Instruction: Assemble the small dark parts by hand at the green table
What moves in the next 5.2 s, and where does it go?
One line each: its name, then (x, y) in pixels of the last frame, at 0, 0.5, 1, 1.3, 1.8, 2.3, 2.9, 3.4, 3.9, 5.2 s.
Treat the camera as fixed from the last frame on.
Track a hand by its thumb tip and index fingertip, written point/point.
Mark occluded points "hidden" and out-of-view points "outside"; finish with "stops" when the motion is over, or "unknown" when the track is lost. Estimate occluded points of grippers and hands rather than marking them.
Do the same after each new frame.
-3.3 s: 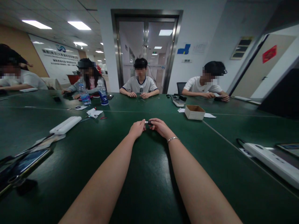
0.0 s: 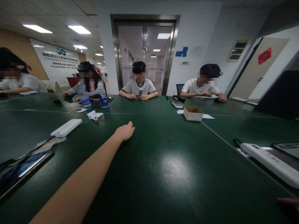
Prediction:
left hand: (135, 128)/(133, 129) (149, 124)/(146, 125) (146, 122)/(145, 122) (145, 119)/(145, 119) (146, 120)/(146, 119) (147, 121)/(146, 120) (145, 122)/(145, 123) (144, 120)/(144, 125) (141, 119)/(143, 127) (140, 119)/(142, 129)

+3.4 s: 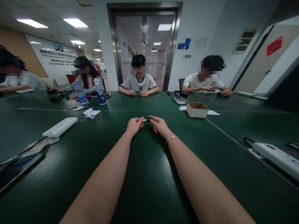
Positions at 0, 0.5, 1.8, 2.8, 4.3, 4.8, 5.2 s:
left hand: (144, 117)/(144, 123) (141, 117)/(143, 125) (139, 116)/(141, 127) (141, 117)/(142, 127) (141, 117)/(143, 128) (141, 117)/(142, 129) (141, 118)/(144, 125)

